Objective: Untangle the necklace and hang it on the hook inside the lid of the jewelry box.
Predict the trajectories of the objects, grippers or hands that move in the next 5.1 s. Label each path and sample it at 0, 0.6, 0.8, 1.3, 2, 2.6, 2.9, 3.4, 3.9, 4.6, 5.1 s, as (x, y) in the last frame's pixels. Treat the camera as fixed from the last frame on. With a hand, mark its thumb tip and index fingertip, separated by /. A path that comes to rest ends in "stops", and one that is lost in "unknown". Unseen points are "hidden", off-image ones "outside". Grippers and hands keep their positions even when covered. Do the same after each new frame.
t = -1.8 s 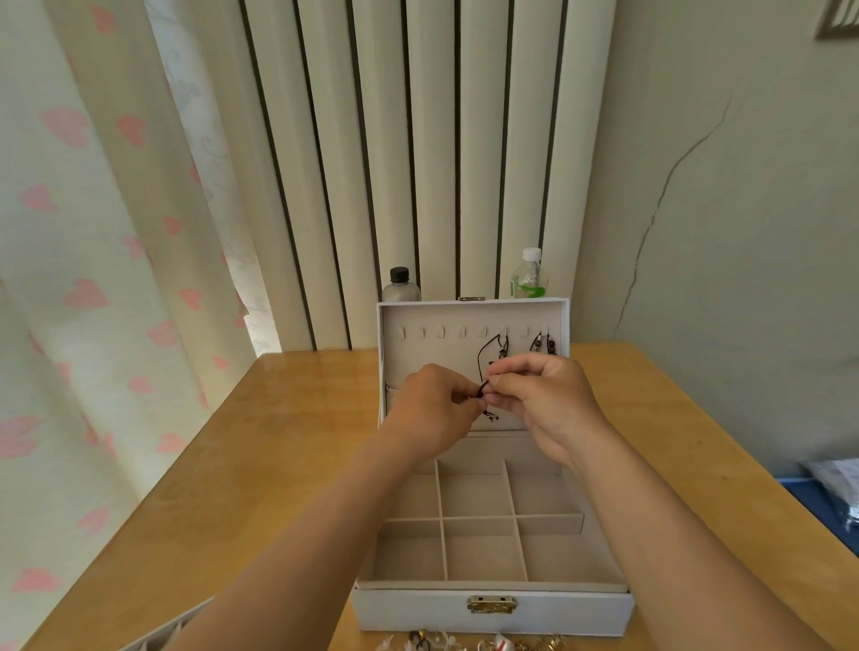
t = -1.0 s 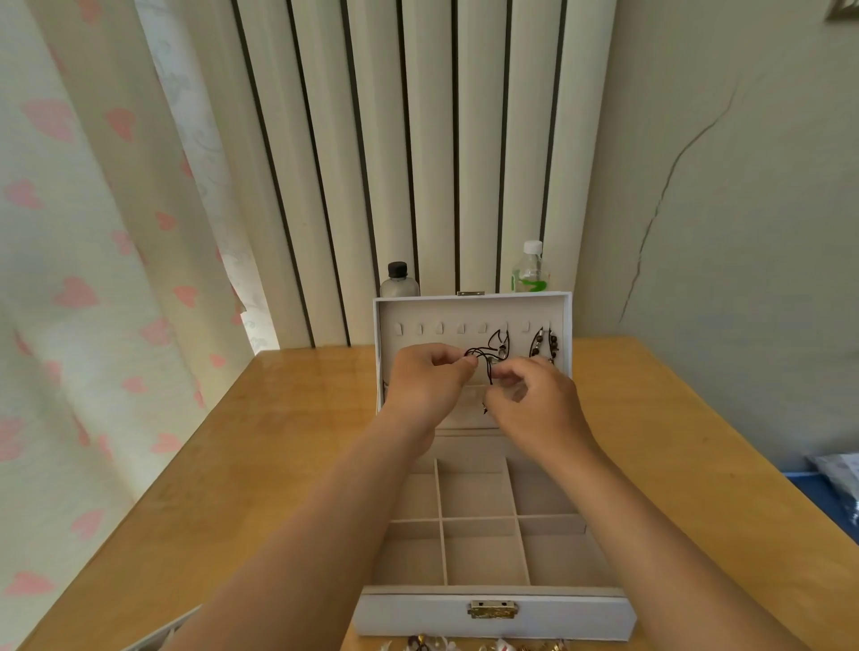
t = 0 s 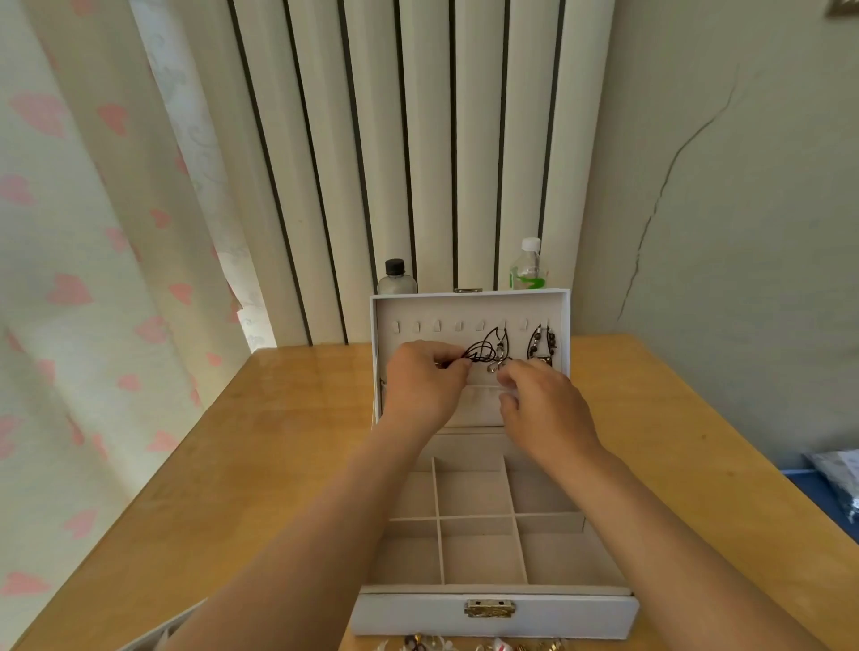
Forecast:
left hand: (465, 358)/(470, 354) (487, 382)/(491, 387) (495, 393)/(484, 415) (481, 354)/(476, 389) (484, 399)/(484, 410) (475, 364)/(476, 366) (475, 363)/(479, 371) (488, 375)/(494, 377) (494, 395)/(500, 394) (493, 395)/(492, 391) (477, 401)/(472, 402)
right hand: (509, 388)/(497, 377) (512, 398)/(508, 394) (521, 405)/(508, 401) (508, 408)/(503, 399) (514, 412)/(512, 411) (512, 412)/(507, 410) (514, 413)/(507, 409) (514, 409)/(509, 414) (514, 409)/(509, 414) (521, 414)/(505, 395) (524, 425)/(509, 415)

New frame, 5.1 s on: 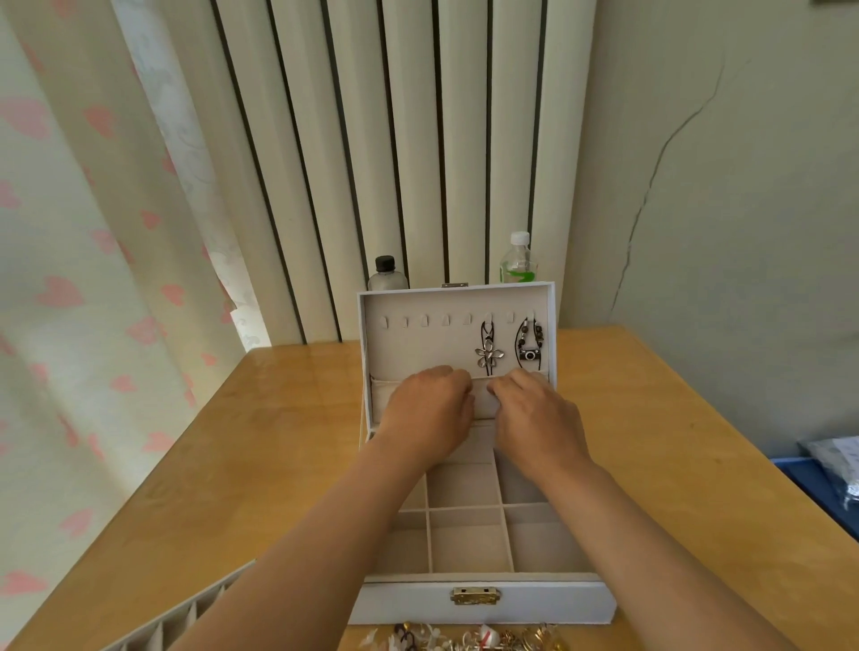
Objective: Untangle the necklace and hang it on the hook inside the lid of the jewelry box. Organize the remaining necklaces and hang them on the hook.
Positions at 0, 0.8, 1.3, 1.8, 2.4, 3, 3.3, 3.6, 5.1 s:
left hand: (465, 393)/(460, 394) (414, 511)/(434, 489) outside outside outside outside outside outside outside
right hand: (512, 417)/(497, 407) (490, 510)/(468, 495) outside (649, 580)/(618, 578) outside outside outside outside outside

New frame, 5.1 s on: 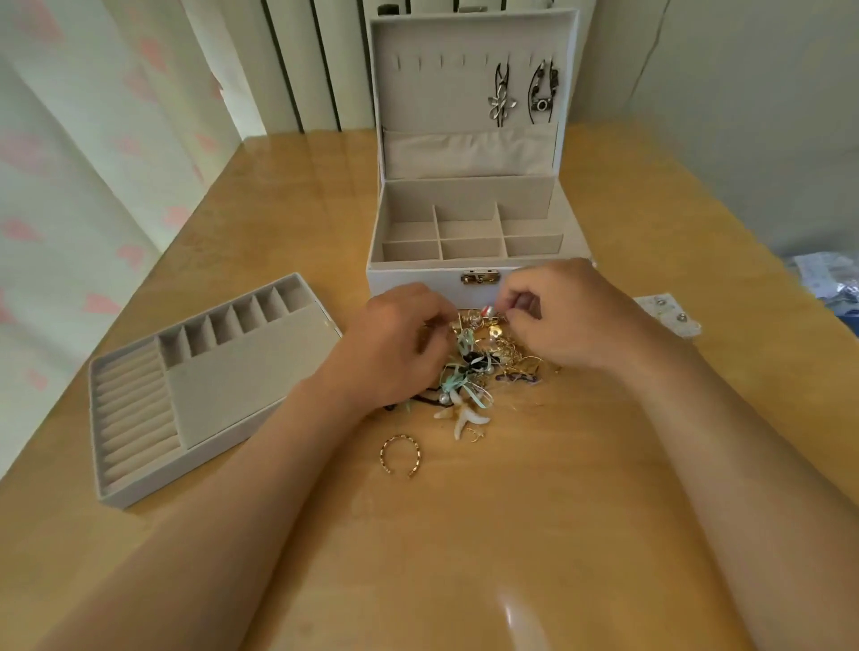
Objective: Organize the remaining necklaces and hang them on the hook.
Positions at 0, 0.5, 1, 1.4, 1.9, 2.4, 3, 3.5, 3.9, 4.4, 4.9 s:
dark cord necklace with black pendant: (463, 369) (463, 369) (463, 369) (463, 369) (459, 375) (484, 355) (520, 339) (534, 310) (523, 315) (528, 292) (534, 285)
mint green ribbon bow earring: (458, 381) (458, 381) (458, 381) (458, 381) (444, 365) (436, 364) (437, 335) (427, 377) (425, 376) (421, 375) (415, 373)
mint green ribbon bow earring: (467, 344) (467, 344) (467, 344) (467, 344) (467, 344) (467, 344) (498, 345) (498, 334) (506, 341) (492, 342) (492, 342)
thin gold hoop dangle earring: (534, 365) (511, 374) (550, 363) (567, 399) stops
left hand: (442, 329)/(454, 322) (436, 333)/(454, 325) (409, 351)/(440, 335) (429, 366)/(440, 366) (420, 328)/(429, 326) (415, 320)/(430, 315) (391, 294)/(413, 285) (401, 322)/(429, 318) (499, 358)/(494, 330) (434, 329)/(435, 334) (400, 278)/(404, 281)
right hand: (515, 310)/(496, 316) (507, 365)/(495, 361) (548, 341)/(529, 357) (509, 339)/(488, 341) (462, 368)/(456, 367) (491, 314)/(488, 320) (531, 287)/(525, 298) (559, 256)/(554, 266) (534, 265)/(533, 278) (571, 236)/(572, 247) (602, 218)/(603, 223)

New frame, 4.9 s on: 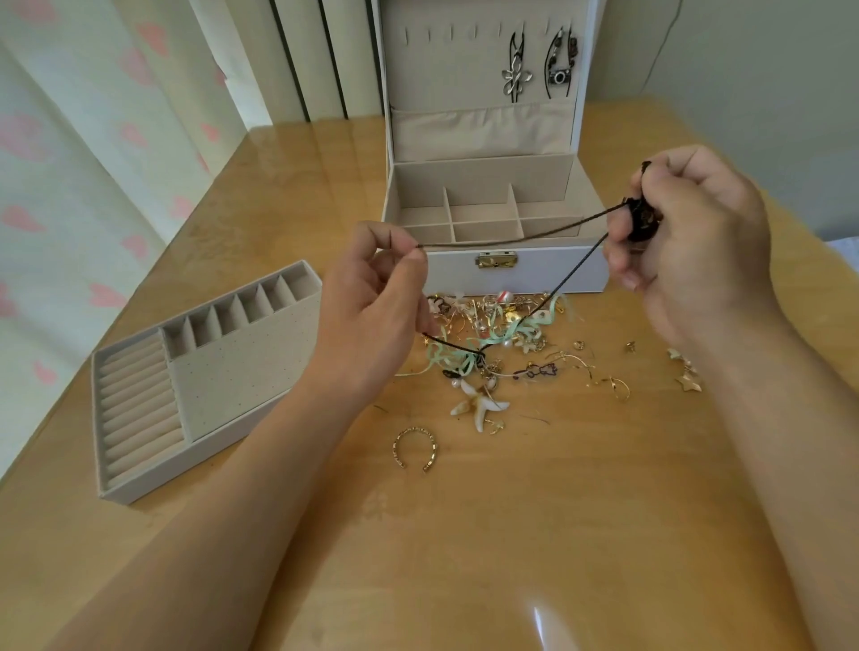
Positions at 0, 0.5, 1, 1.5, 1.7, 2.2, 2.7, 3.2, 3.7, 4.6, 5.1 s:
dark cord necklace with black pendant: (570, 255) (605, 212) (617, 195) (616, 251) (578, 289) (535, 318) (533, 331) (556, 327) (546, 337) (563, 302) (628, 252)
thin silver chain necklace with pearl: hidden hidden hidden (444, 315) (459, 312) (505, 304) (508, 297) (480, 312) (475, 296) (492, 302) (491, 284)
mint green ribbon bow earring: (528, 325) (528, 325) (528, 325) (484, 289) (519, 317) (515, 358) (521, 356) (528, 322) (510, 353) stops
left hand: (414, 255)/(418, 257) (402, 259)/(408, 266) (407, 213)/(402, 284) (369, 209)/(451, 270) (390, 210)/(470, 266) (475, 270)/(488, 242) (461, 368)/(488, 260) (475, 338)/(485, 280) (467, 313)/(462, 249) (450, 298)/(451, 257) (418, 276)/(416, 250)
right hand: (641, 183)/(645, 188) (738, 120)/(733, 130) (792, 86)/(780, 97) (710, 126)/(714, 147) (578, 267)/(623, 228) (508, 319)/(524, 303) (531, 299)/(521, 295) (564, 268)/(572, 276) (520, 285)/(531, 276) (571, 236)/(582, 250) (686, 179)/(705, 192)

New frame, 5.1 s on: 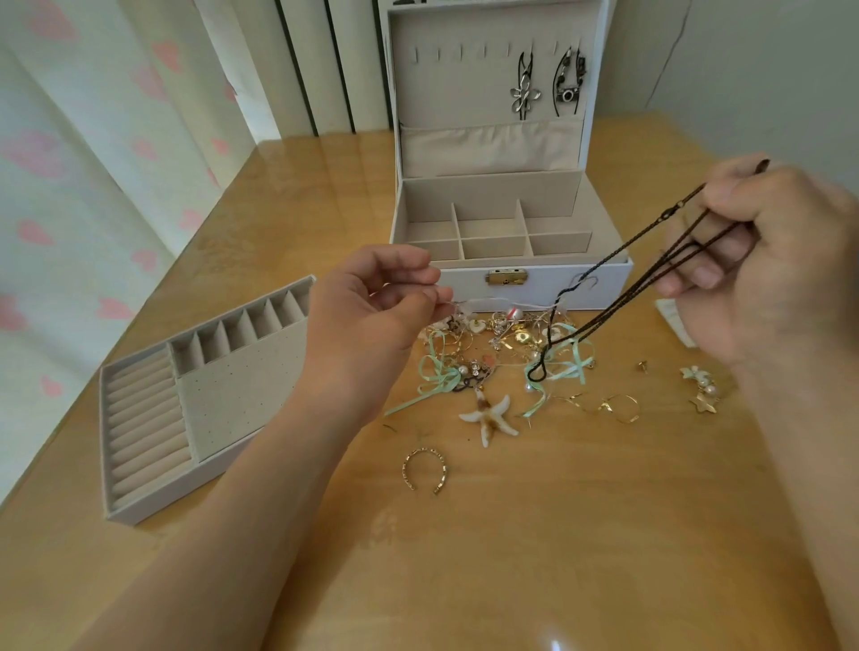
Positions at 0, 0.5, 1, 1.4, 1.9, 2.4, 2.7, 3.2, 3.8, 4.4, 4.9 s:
dark cord necklace with black pendant: (644, 275) (657, 264) (548, 368) (546, 395) stops
thin silver chain necklace with pearl: (503, 303) (447, 287) (457, 297) (487, 297) (504, 314) (522, 310) (542, 298) (546, 281) (538, 283) (549, 285) (548, 290)
left hand: (429, 294)/(428, 269) (382, 280)/(375, 245) (435, 285)/(424, 239) (450, 289)/(439, 254) (455, 307)/(466, 278) (511, 339)/(512, 311) (521, 352)/(526, 331) (482, 324)/(492, 313) (492, 323)/(486, 317) (500, 331)/(505, 318) (511, 364)/(504, 342)
right hand: (702, 202)/(724, 217) (720, 194)/(751, 218) (528, 392)/(523, 393) (498, 346)/(507, 321) (528, 306)/(528, 308) (536, 312)/(514, 283) (588, 281)/(568, 245) (591, 254)/(582, 237) (582, 263)/(568, 252) (589, 241)/(573, 230) (585, 245)/(571, 233)

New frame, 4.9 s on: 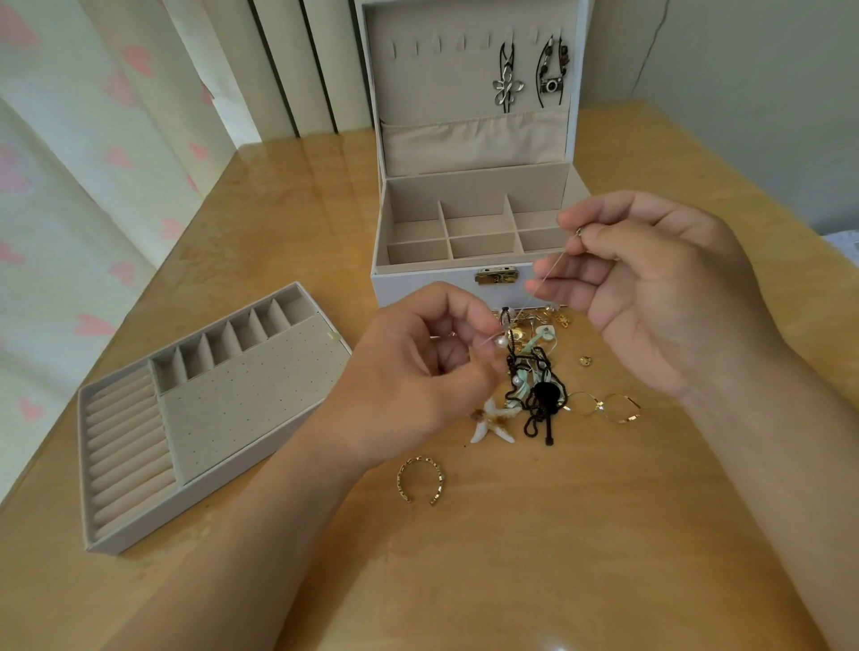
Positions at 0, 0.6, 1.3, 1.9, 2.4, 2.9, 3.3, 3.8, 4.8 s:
thin silver chain necklace with pearl: (540, 289) (597, 272) (583, 161) (506, 91) (496, 74) (479, 39) (464, 34) (484, 41) (485, 58)
left hand: (504, 368)/(496, 345) (490, 349)/(485, 359) (520, 163)/(537, 170) (498, 53)/(502, 69) (477, 55)/(471, 69) (458, 29)/(451, 55) (438, 30)/(439, 64) (461, 36)/(458, 81) (472, 75)/(475, 99)
right hand: (576, 240)/(560, 229) (589, 231)/(574, 218) (602, 137)/(591, 109) (503, 87)/(501, 65) (512, 62)/(519, 68) (508, 21)/(511, 42) (491, 21)/(493, 41) (513, 28)/(511, 44) (493, 70)/(498, 83)

